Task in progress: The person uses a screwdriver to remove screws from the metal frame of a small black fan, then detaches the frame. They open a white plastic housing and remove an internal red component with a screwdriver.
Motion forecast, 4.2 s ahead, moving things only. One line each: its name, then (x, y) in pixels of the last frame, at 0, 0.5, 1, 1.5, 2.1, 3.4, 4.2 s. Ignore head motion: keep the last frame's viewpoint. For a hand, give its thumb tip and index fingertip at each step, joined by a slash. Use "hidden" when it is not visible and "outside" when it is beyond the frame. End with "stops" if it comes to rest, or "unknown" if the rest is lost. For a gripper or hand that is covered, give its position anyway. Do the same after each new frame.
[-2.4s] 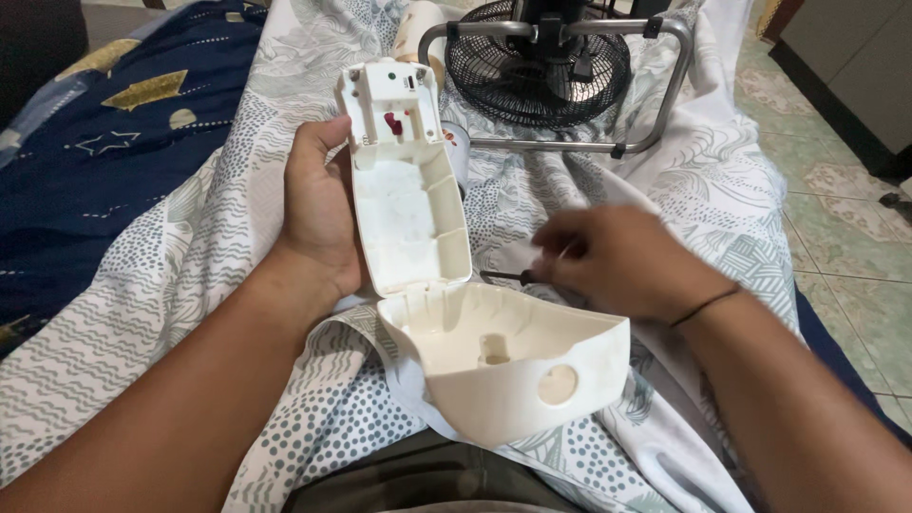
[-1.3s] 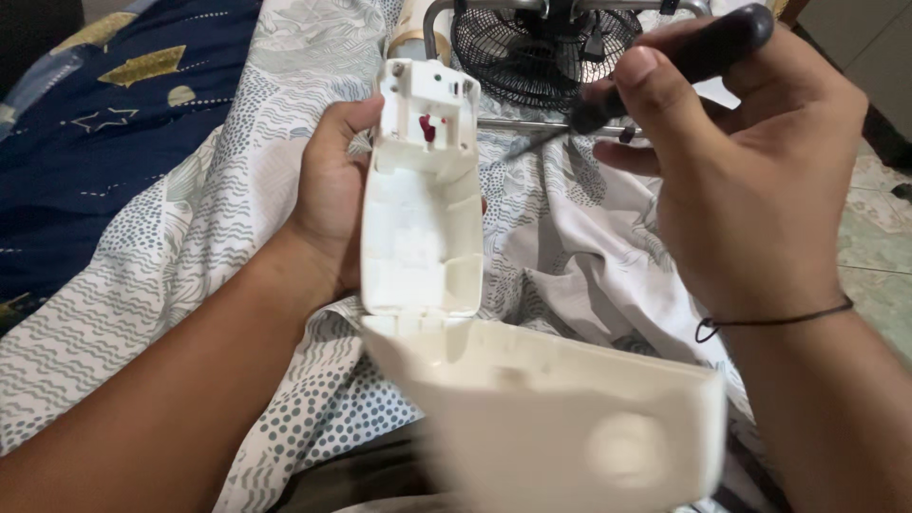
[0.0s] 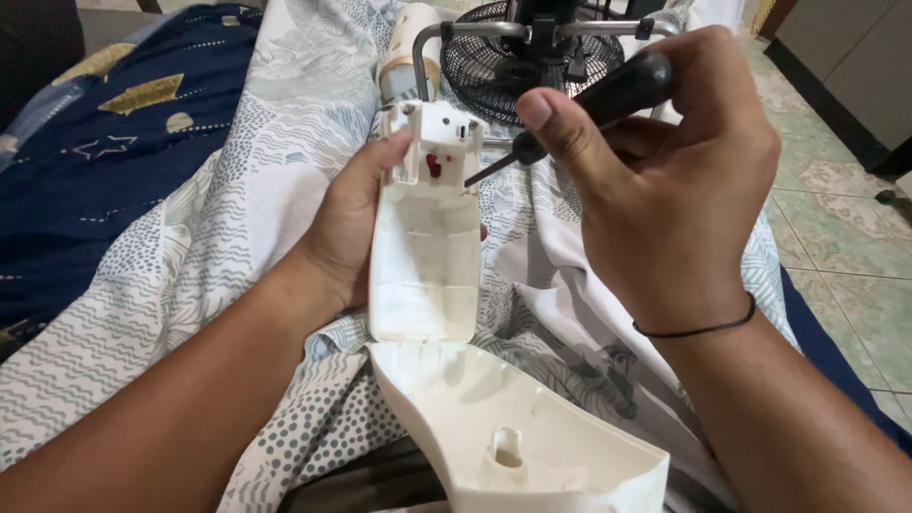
white hinged plastic housing: (425, 306) (468, 287) (472, 291) (466, 299) (465, 300) (463, 307) (462, 309)
black-handled screwdriver: (570, 124) (575, 132) (562, 146) (522, 141) (519, 144) (518, 140) (518, 130)
white plastic inner module: (433, 147) (436, 155) (442, 157) (434, 161) (437, 165) stops
left hand: (401, 137)/(463, 161) (407, 157)/(457, 151) (418, 161)/(461, 161) (447, 196)/(455, 174) (447, 199)/(458, 182) (442, 204)/(458, 193) (444, 205)/(461, 196)
right hand: (545, 98)/(622, 77) (558, 109)/(608, 63) (531, 136)/(580, 116) (506, 146)/(533, 53) (511, 148)/(515, 55) (529, 145)/(524, 61) (525, 120)/(529, 39)

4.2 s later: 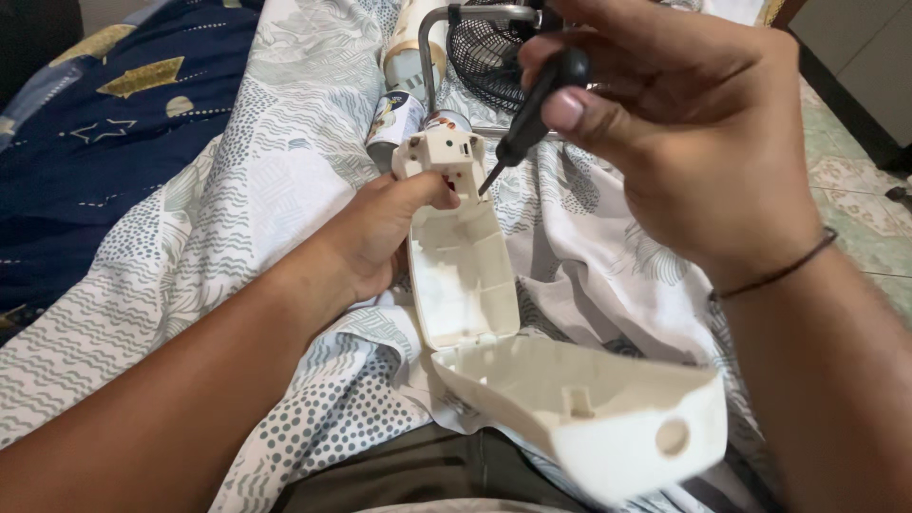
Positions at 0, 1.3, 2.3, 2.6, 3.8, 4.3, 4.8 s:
black-handled screwdriver: (533, 118) (533, 131) (539, 120) (554, 130) (550, 110) (545, 113) (600, 92)
left hand: (450, 197)/(468, 188) (454, 201)/(472, 201) (457, 206)/(475, 204) (455, 204)/(475, 204) (454, 201)/(471, 203) (455, 204)/(477, 205) (456, 200)/(481, 206)
right hand: (542, 107)/(548, 20) (567, 106)/(560, 37) (557, 77)/(564, 4) (566, 88)/(574, 38) (580, 86)/(587, 14) (556, 102)/(576, 18) (636, 42)/(678, 21)

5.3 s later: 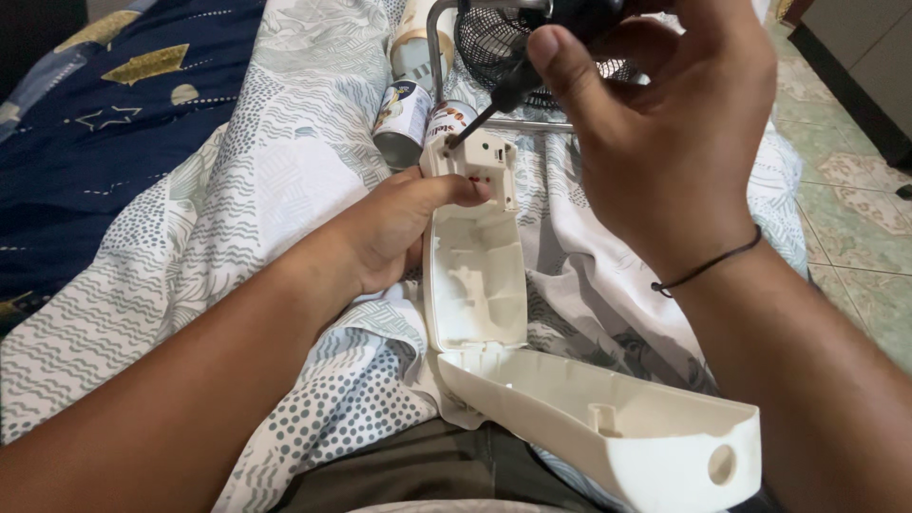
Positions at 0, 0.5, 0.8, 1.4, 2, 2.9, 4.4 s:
white hinged plastic housing: (479, 309) (479, 311) (479, 312) (485, 318) (488, 325) (487, 324) (479, 258)
black-handled screwdriver: (524, 78) (513, 81) (510, 79) (500, 83) (485, 95) (494, 71) hidden
white plastic inner module: (475, 165) (476, 166) (477, 167) (480, 173) (486, 184) (484, 179) hidden
left hand: (479, 193)/(492, 184) (486, 192)/(491, 172) (486, 195)/(491, 179) (484, 208)/(500, 198) (485, 215)/(502, 218) (487, 213)/(502, 203) (497, 198)/(532, 214)
right hand: (556, 54)/(592, 20) (509, 57)/(553, 13) (502, 45)/outside (490, 73)/(482, 45) outside/(496, 29) (447, 28)/outside (482, 80)/(479, 41)

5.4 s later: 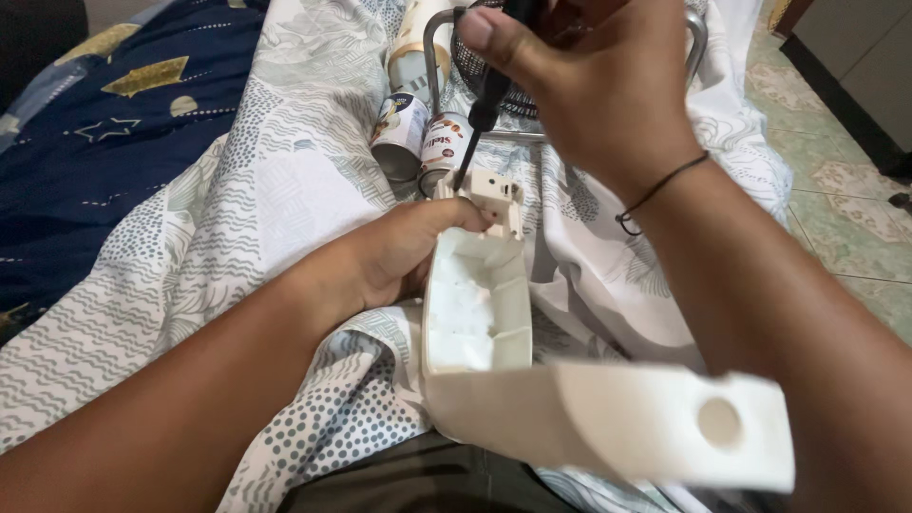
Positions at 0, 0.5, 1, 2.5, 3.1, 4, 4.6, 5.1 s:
black-handled screwdriver: (490, 97) (474, 95) (488, 89) (490, 85) (503, 89) (630, 71) (561, 180) (553, 186)
left hand: (478, 221)/(503, 240) (477, 219)/(492, 228) (476, 220)/(491, 233) (480, 223)/(494, 231) (482, 223)/(495, 232) (481, 218)/(499, 229) (488, 257)/(465, 169) (489, 247)/(480, 159)
right hand: (482, 40)/(497, 31) (482, 51)/(476, 5) (505, 42)/(486, 5) (535, 16)/(532, 2) (505, 33)/(512, 28) outside/(617, 6) (516, 247)/(520, 157) (516, 250)/(521, 160)

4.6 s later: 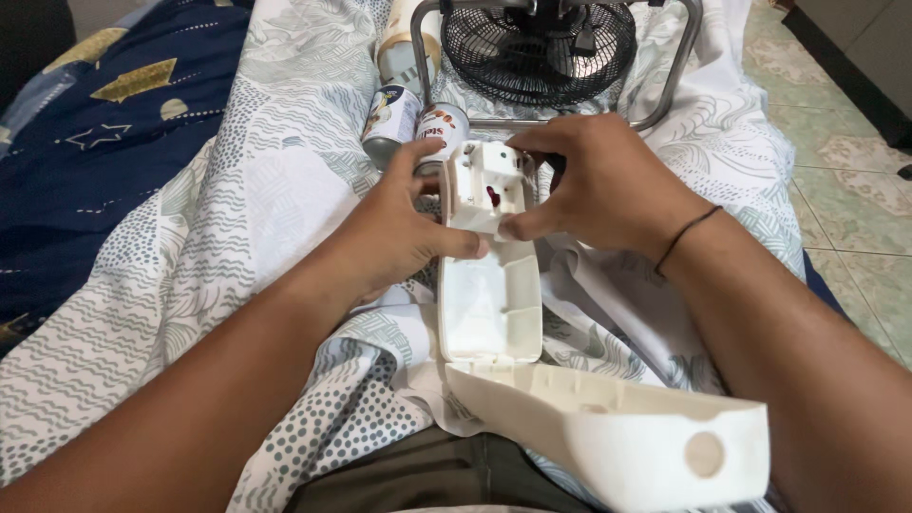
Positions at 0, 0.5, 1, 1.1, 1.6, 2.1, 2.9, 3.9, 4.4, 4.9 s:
black-handled screwdriver: (556, 165) (548, 172) (552, 169) (552, 169) (548, 171) (655, 135) (617, 122) (611, 130) (602, 131) (600, 133)
left hand: (484, 248)/(459, 159) (485, 238)/(473, 148) (484, 236)/(465, 146) (483, 235)/(465, 145) (485, 238)/(467, 144) (484, 234)/(473, 139) (485, 234)/(468, 142) stops
right hand: (512, 236)/(513, 143) (513, 240)/(514, 146) (515, 236)/(516, 142) (515, 237)/(516, 138) (511, 237)/(513, 140) (638, 88)/(627, 23) (631, 88)/(692, 48) (623, 101)/(689, 70) (597, 115)/(681, 73) (589, 107)/(660, 64)

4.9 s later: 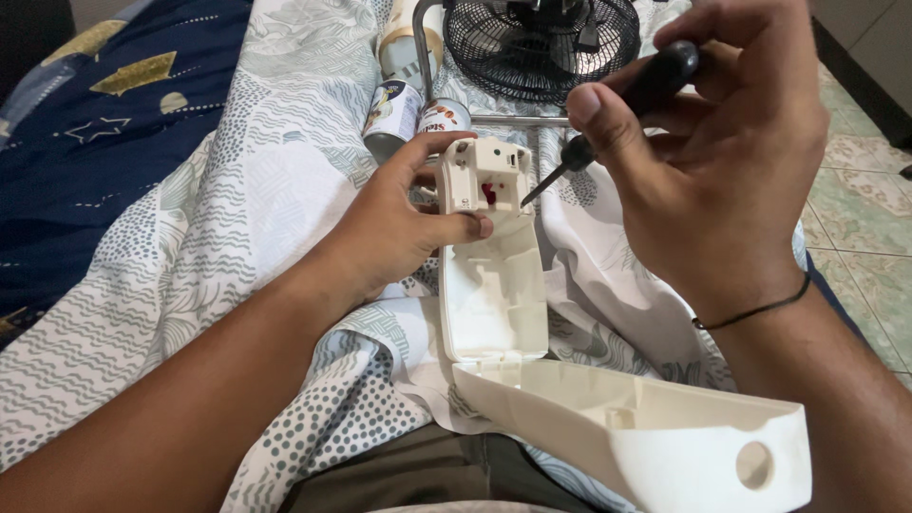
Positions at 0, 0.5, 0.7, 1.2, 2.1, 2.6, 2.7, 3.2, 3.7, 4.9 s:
black-handled screwdriver: (606, 128) (642, 84) (645, 112) (571, 164) (580, 158) (582, 158) (585, 157) (600, 150) (620, 147) (672, 206)
white plastic inner module: (489, 180) (492, 176) (493, 176) (493, 174) (500, 160) (503, 156) (505, 154) (519, 144) (541, 136) (593, 121)
left hand: (487, 231)/(473, 142) (491, 227)/(475, 142) (496, 226)/(481, 137) (491, 233)/(470, 137) (491, 224)/(469, 137) (485, 223)/(469, 137) (485, 224)/(469, 136) (482, 224)/(477, 138) (478, 223)/(477, 133) (476, 212)/(469, 128)
right hand: (594, 101)/(667, 57) (660, 72)/outside (568, 181)/(591, 83) (531, 230)/(531, 138) (530, 218)/(539, 123) (531, 221)/(548, 125) (532, 219)/(549, 124) (552, 208)/(570, 116) (571, 195)/(576, 116) (618, 158)/(588, 140)

